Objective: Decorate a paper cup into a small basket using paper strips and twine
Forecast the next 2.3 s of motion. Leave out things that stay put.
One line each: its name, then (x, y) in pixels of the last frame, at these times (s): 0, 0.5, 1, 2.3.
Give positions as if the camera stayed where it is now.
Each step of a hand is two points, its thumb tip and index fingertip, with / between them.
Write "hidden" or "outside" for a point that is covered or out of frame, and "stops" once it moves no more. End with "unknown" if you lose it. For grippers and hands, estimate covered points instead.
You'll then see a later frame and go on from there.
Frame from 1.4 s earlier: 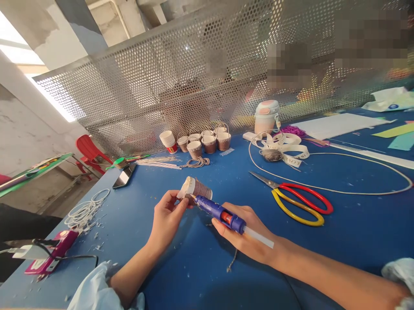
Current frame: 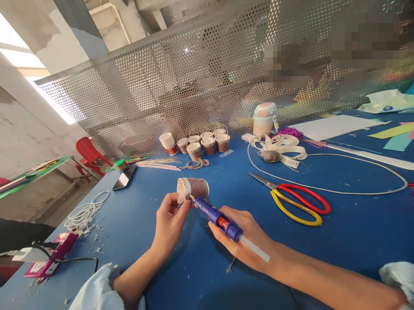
twine-wrapped paper cup with ribbon trim: (193, 189) (193, 188) (199, 198) (208, 209)
blue hot glue gun: (217, 218) (223, 208) (237, 190) (236, 187)
left hand: (191, 199)/(187, 201) (186, 199)/(186, 200) (192, 201)/(192, 202) (205, 215)/(205, 203)
right hand: (213, 224)/(221, 231) (214, 216)/(232, 229) (223, 196)/(222, 200) (224, 189)/(228, 200)

